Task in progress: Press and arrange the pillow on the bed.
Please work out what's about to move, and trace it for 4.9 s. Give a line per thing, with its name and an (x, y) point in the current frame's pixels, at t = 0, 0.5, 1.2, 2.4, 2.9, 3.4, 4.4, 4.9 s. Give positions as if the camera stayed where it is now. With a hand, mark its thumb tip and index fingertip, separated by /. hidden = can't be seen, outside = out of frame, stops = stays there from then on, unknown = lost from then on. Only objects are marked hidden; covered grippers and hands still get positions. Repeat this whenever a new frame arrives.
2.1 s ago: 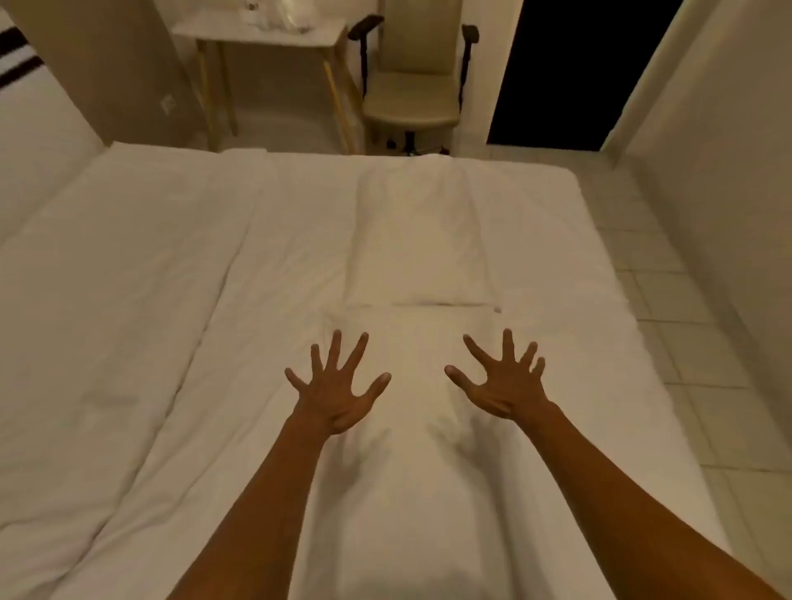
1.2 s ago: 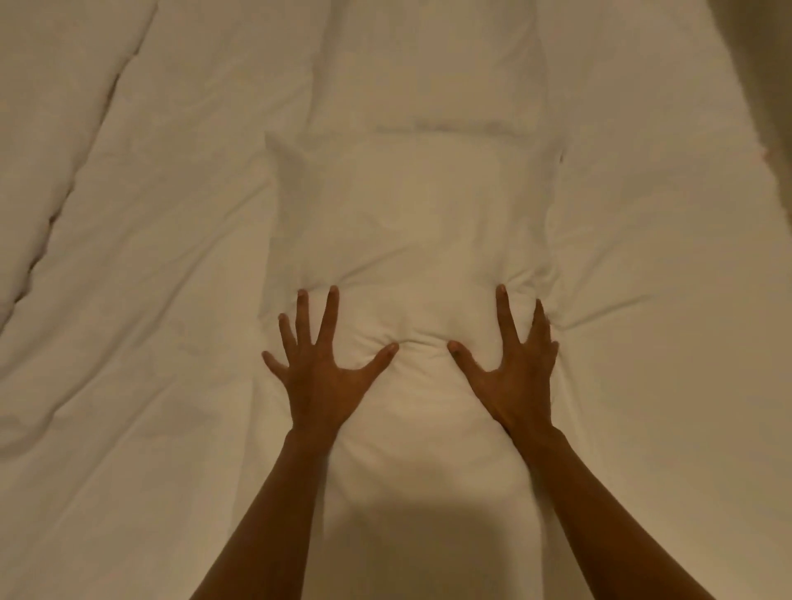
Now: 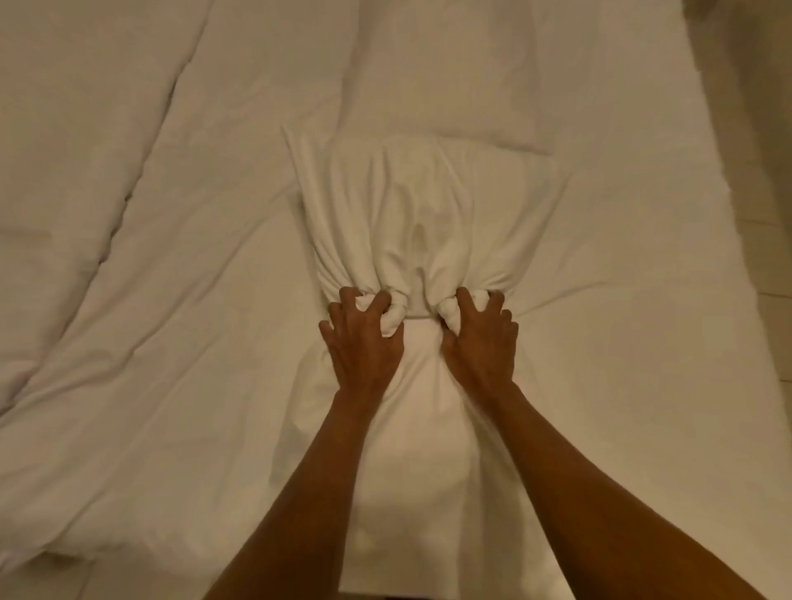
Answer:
white pillow: (418, 340) (357, 591) outside outside outside outside outside outside
left hand: (392, 320)/(386, 306) outside/(216, 557) outside unknown
right hand: (453, 330)/(462, 299) (469, 568)/(455, 489) outside outside outside outside outside outside

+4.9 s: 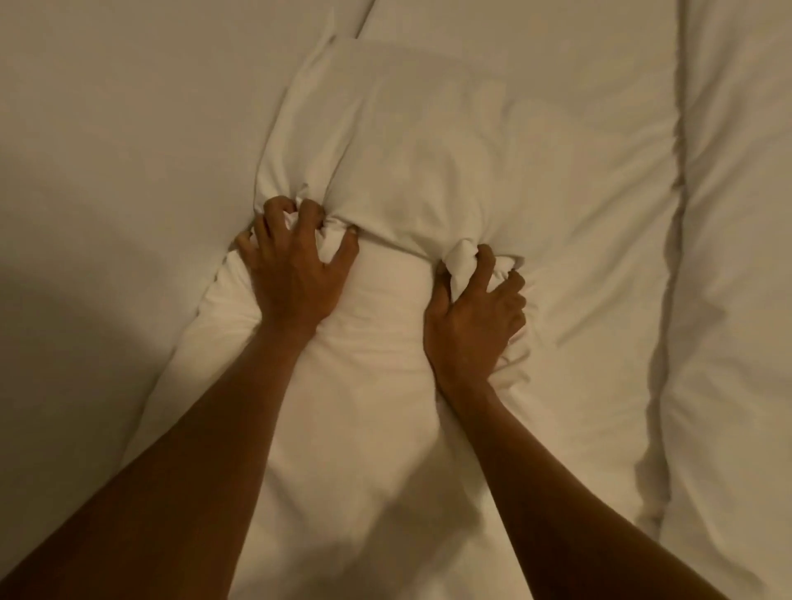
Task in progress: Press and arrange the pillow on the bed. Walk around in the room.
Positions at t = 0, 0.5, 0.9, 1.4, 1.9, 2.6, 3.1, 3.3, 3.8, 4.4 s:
left hand: (346, 225)/(314, 222) (370, 282)/(355, 217) (347, 275)/(332, 213) (399, 191)/(395, 137) (395, 197)/(397, 152) unknown
right hand: (443, 267)/(480, 252) (443, 307)/(485, 249) (473, 317)/(527, 270) (465, 219)/(512, 168) (468, 216)/(506, 175) unknown

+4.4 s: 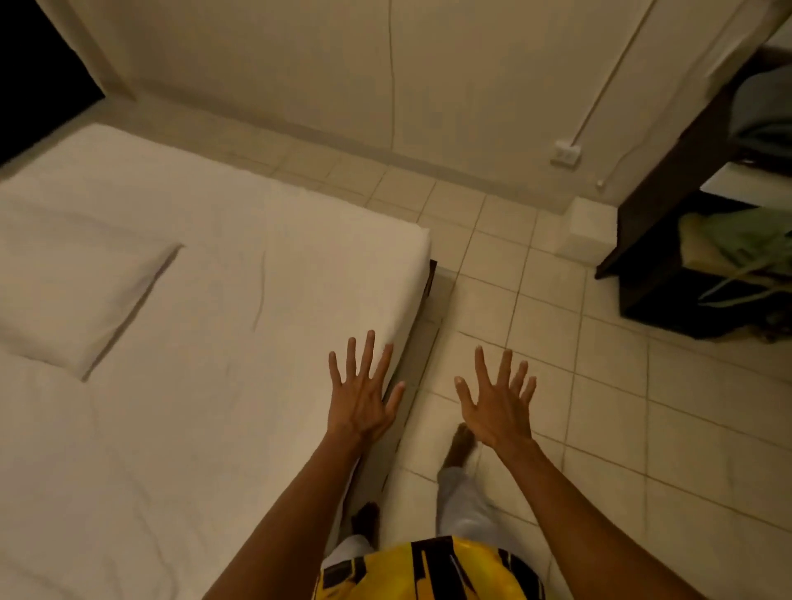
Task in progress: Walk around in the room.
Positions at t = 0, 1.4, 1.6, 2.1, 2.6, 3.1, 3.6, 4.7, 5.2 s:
left hand: (405, 380)/(387, 339) (519, 133)/(499, 124) (505, 115)/(482, 114) (480, 80)/(454, 84) (402, 61)/(377, 62) (323, 37)/(301, 44) (234, 3)/(213, 14) outside outside
right hand: (460, 379)/(482, 348) (548, 134)/(557, 121) (532, 117)/(537, 105) (497, 88)/(489, 84) (417, 53)/(406, 57) (332, 29)/(325, 39) (248, 4)/(247, 20) outside outside

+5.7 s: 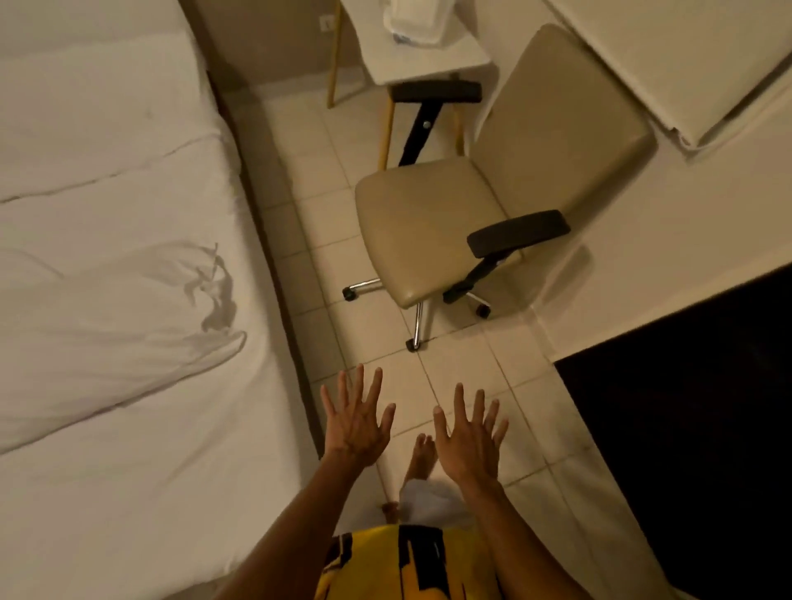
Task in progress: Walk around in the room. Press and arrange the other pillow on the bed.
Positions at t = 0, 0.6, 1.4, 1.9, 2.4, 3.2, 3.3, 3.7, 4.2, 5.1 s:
white pillow: (99, 340) (99, 340) (99, 340) (99, 340) (90, 346) (111, 341) (109, 341) (112, 348) (122, 320) (95, 128)
left hand: (394, 404)/(375, 366) (285, 292)/(255, 282) (131, 241)/(103, 268) (58, 274)/(31, 305) (45, 336)/(10, 380) (73, 329)/(32, 375) (74, 332)/(36, 376) (90, 351)/(64, 363) (107, 321)/(66, 324) (49, 95)/(14, 83)
right hand: (439, 409)/(464, 385) (323, 273)/(329, 250) (148, 194)/(139, 189) (42, 216)/(22, 205) (45, 319)/(14, 302) (59, 323)/(30, 307) (63, 323)/(32, 309) (77, 328)/(66, 321) (81, 284)/(71, 287) (58, 55)/(44, 52)

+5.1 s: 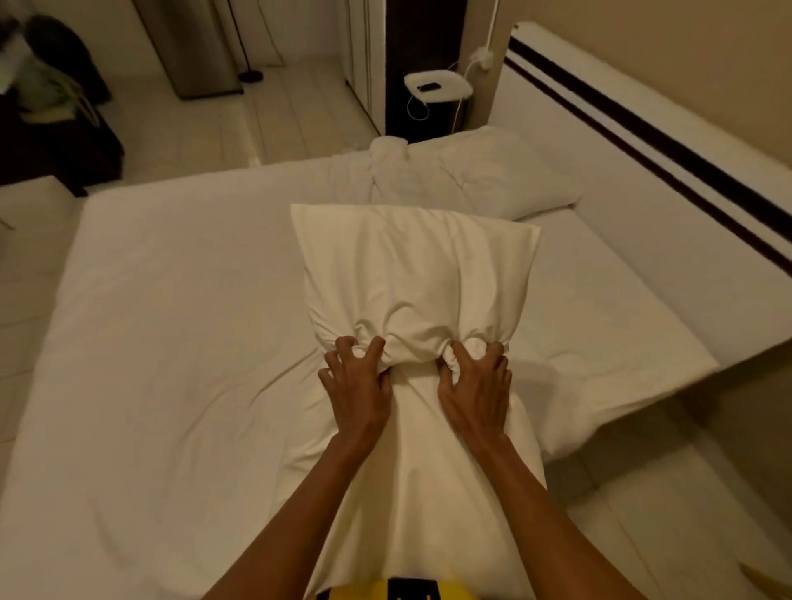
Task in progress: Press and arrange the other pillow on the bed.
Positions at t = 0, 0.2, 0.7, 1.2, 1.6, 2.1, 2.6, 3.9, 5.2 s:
white pillow: (415, 384) (474, 373) (559, 350) (608, 324) (618, 311) (614, 295) (575, 288) (569, 291) (566, 304)
left hand: (383, 373)/(380, 345) (461, 364)/(459, 336) (568, 325)/(566, 302) (640, 293)/(632, 276) (662, 277)/(650, 265) (652, 258)/(637, 251) (592, 258)/(582, 254) (572, 270)/(567, 266) (617, 306)/(598, 295)
right hand: (448, 365)/(453, 346) (526, 361)/(530, 342) (627, 328)/(634, 315) (686, 293)/(688, 282) (698, 271)/(695, 259) (681, 248)/(676, 240) (615, 248)/(613, 244) (609, 254)/(613, 248) (639, 287)/(637, 270)

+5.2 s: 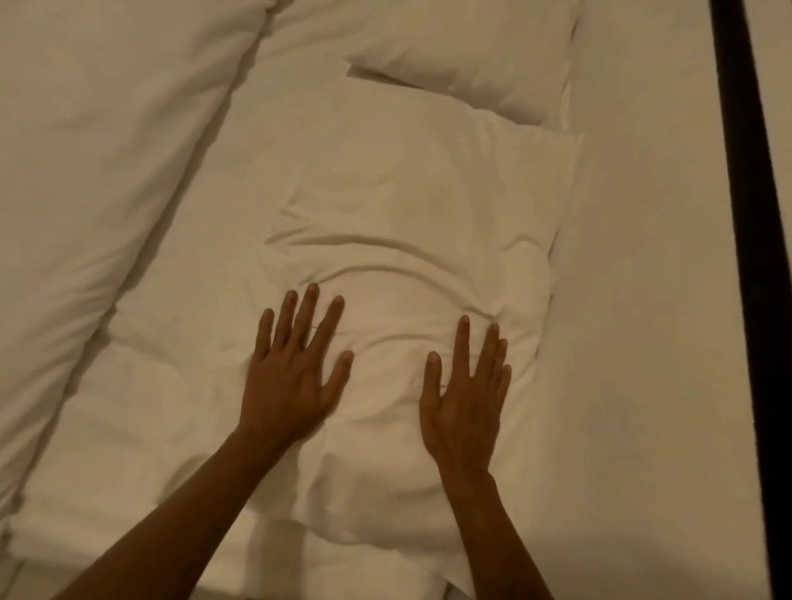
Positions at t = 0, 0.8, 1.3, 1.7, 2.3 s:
left hand: (345, 357)/(335, 303) (383, 291)/(385, 242) (414, 211)/(419, 179) (413, 153)/(412, 124) (403, 200)/(398, 162)
right hand: (434, 359)/(469, 323) (441, 306)/(467, 273) (459, 235)/(474, 206) (483, 178)/(500, 154) (464, 201)/(488, 182)

